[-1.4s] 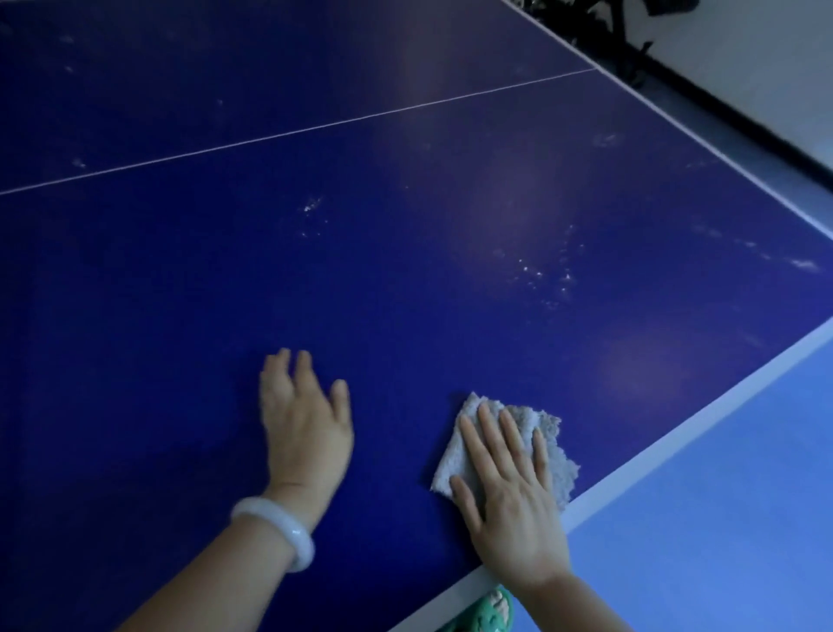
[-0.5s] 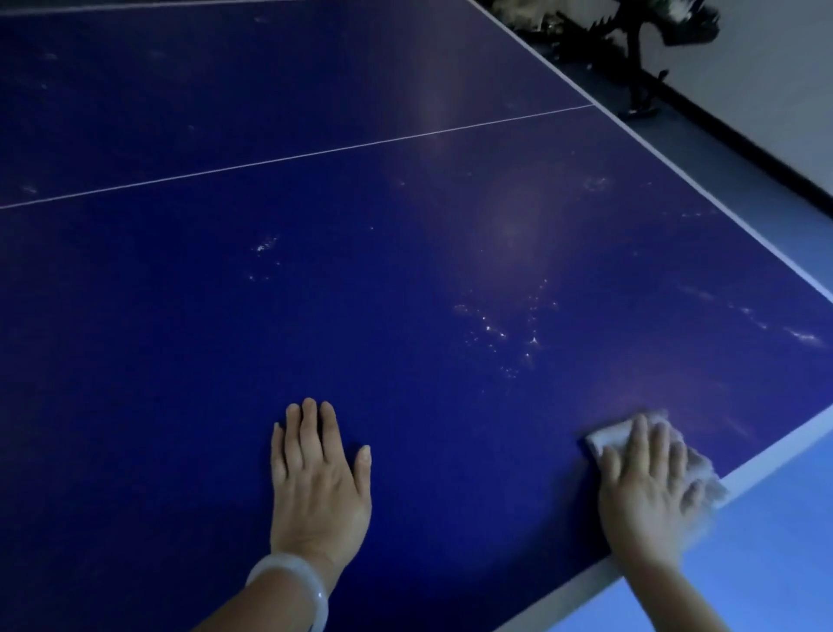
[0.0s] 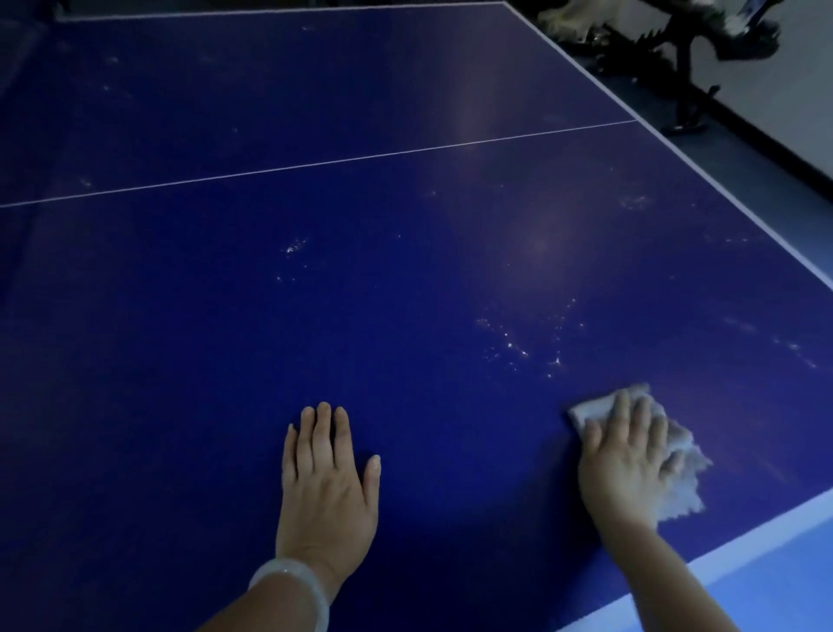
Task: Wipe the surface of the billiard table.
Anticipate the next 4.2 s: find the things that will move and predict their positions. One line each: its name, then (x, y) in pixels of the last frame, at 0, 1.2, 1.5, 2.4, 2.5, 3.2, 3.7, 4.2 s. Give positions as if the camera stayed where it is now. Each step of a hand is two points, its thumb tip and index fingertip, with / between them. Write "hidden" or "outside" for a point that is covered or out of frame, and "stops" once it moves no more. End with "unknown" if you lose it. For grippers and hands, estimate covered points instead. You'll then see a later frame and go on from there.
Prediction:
light gray cleaning cloth: (640, 446) (502, 376) (638, 413) (627, 547) (653, 531) (695, 515) (706, 523) (681, 473)
left hand: (370, 458)/(332, 425) (369, 456)/(329, 423) (368, 459)/(331, 423) (369, 465)/(331, 423) (369, 466)/(331, 422) (570, 428)/(532, 377) (560, 425)/(524, 385) (561, 424)/(524, 386)
right hand: (598, 422)/(626, 398) (471, 376)/(483, 338) (598, 394)/(619, 371) (578, 546)/(599, 493) (606, 528)/(631, 484) (644, 520)/(654, 468) (655, 536)/(662, 478) (632, 482)/(641, 430)

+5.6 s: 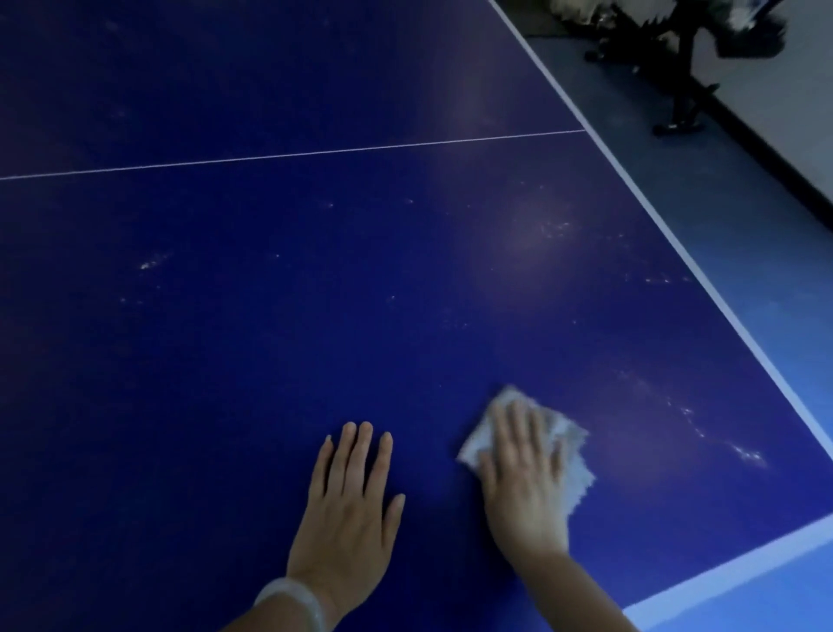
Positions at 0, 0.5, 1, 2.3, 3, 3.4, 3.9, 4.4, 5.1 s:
light gray cleaning cloth: (526, 450) (587, 352) (589, 422) (796, 448) (725, 482) (745, 365) (723, 329) (716, 332) (686, 440)
left hand: (396, 494)/(375, 445) (397, 490)/(376, 441) (394, 493)/(372, 444) (529, 426)/(479, 398) (537, 425)/(482, 398) (531, 426)/(479, 399) (530, 430)/(477, 403) (529, 426)/(478, 400) (525, 428)/(482, 398)
right hand: (488, 453)/(502, 409) (553, 337)/(577, 316) (556, 415)/(573, 378) (763, 444)/(765, 411) (692, 485)/(677, 445) (724, 358)/(725, 330) (696, 324)/(701, 297) (686, 332)/(688, 299) (651, 448)/(647, 400)

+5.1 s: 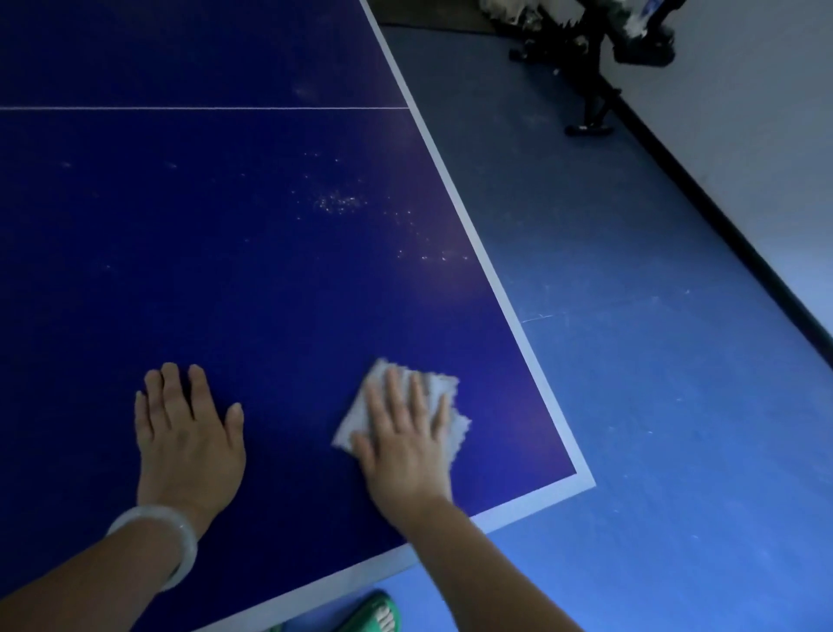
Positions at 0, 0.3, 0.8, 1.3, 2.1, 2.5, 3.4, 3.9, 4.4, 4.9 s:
light gray cleaning cloth: (402, 418) (502, 412) (415, 337) (440, 324) (404, 258) (430, 250) (410, 199) (402, 175) (306, 131) (374, 159)
left hand: (228, 408)/(184, 376) (229, 402)/(187, 373) (230, 404)/(186, 380) (272, 347)/(242, 326) (310, 300)/(253, 296) (310, 300)/(252, 295) (309, 295)/(255, 294) (276, 275)/(221, 272) stops
right hand: (360, 427)/(373, 377) (468, 417)/(484, 377) (384, 348)/(390, 306) (411, 334)/(420, 298) (380, 276)/(375, 240) (402, 258)/(408, 228) (385, 195)/(396, 169) (378, 172)/(385, 149) (272, 139)/(289, 110) (349, 164)/(352, 137)

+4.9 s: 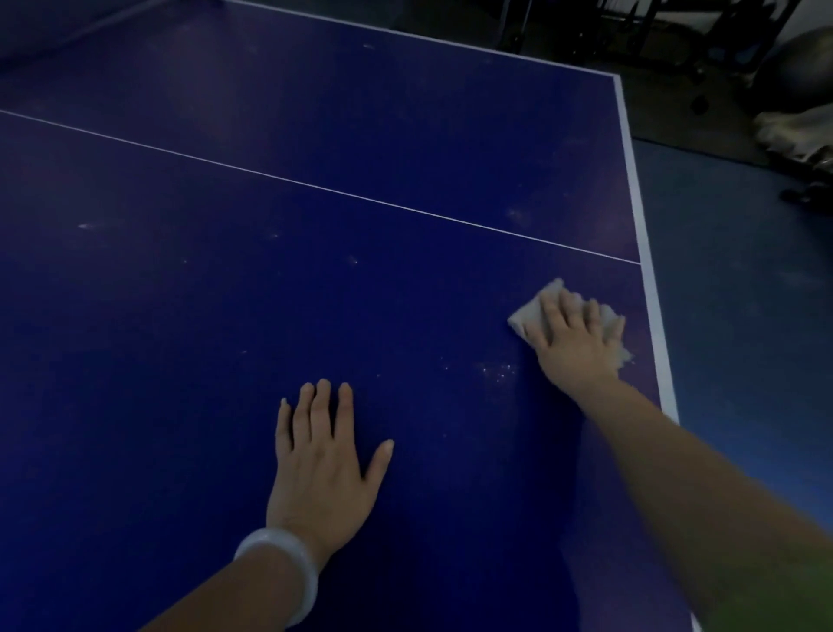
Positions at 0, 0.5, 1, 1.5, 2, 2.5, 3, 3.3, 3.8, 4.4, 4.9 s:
light gray cleaning cloth: (570, 326) (621, 374) (605, 405) (495, 481) (489, 482) (344, 464) (402, 445) (578, 416) (474, 493) (318, 492) (300, 440)
left hand: (383, 440)/(337, 399) (387, 440)/(339, 394) (388, 439)/(340, 390) (384, 442)/(341, 399) (193, 472)/(172, 408) (185, 465)/(169, 409) (188, 468)/(169, 414) (189, 468)/(170, 411) (182, 459)/(170, 408) (167, 459)/(174, 417) (174, 344)/(129, 311)
right hand: (535, 322)/(553, 289) (590, 360)/(610, 328) (569, 399)/(590, 361) (451, 472)/(490, 434) (448, 474)/(487, 429) (310, 488)/(324, 429) (373, 442)/(401, 398) (542, 386)/(586, 375) (436, 471)/(481, 436) (268, 480)/(331, 438) (250, 452)/(295, 404)

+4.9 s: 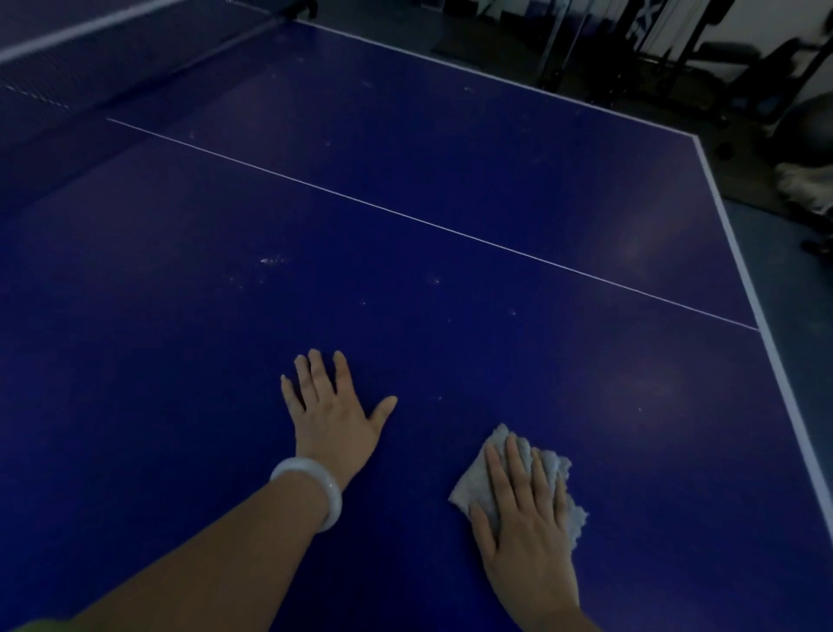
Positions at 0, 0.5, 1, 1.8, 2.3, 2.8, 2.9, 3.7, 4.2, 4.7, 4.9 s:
light gray cleaning cloth: (518, 489) (521, 330) (523, 273) (430, 335) (478, 372) (489, 434) (489, 434) (518, 410) (456, 425) (348, 367) (349, 368)
left hand: (390, 389)/(333, 351) (375, 391)/(332, 364) (372, 394)/(332, 370) (378, 387)/(337, 351) (373, 389)/(331, 365) (369, 392)/(341, 367) (358, 403)/(347, 365) (254, 413)/(257, 371) (253, 413)/(257, 371) (207, 378)/(221, 343) (170, 323)/(152, 289)
right hand: (478, 499)/(495, 451) (497, 321)/(518, 294) (499, 266)/(523, 250) (403, 348)/(400, 312) (453, 370)/(467, 341) (461, 418)/(496, 394) (462, 418)/(496, 394) (491, 386)/(529, 373) (429, 401)/(468, 381) (312, 363)/(351, 333) (313, 365)/(352, 336)

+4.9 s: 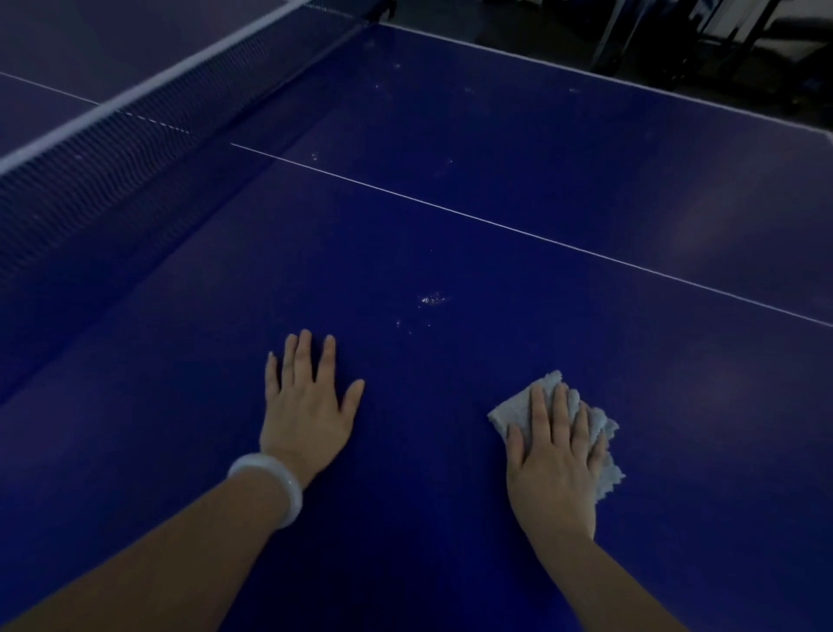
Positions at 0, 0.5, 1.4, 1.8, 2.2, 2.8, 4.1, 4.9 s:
light gray cleaning cloth: (557, 431) (568, 357) (404, 269) (418, 293) (510, 319) (462, 354) (308, 506) outside
left hand: (358, 380)/(325, 338) (356, 376)/(326, 340) (355, 376)/(324, 339) (356, 376)/(325, 340) (355, 376)/(325, 339) (354, 375)/(324, 337) (147, 517)/(132, 463) (141, 515)/(124, 458)
right hand: (518, 429)/(547, 391) (536, 341)/(566, 319) (378, 276)/(378, 245) (394, 289)/(411, 257) (476, 313)/(496, 285) (427, 359)/(445, 326) (262, 545)/(279, 473) (470, 601)/(525, 570)

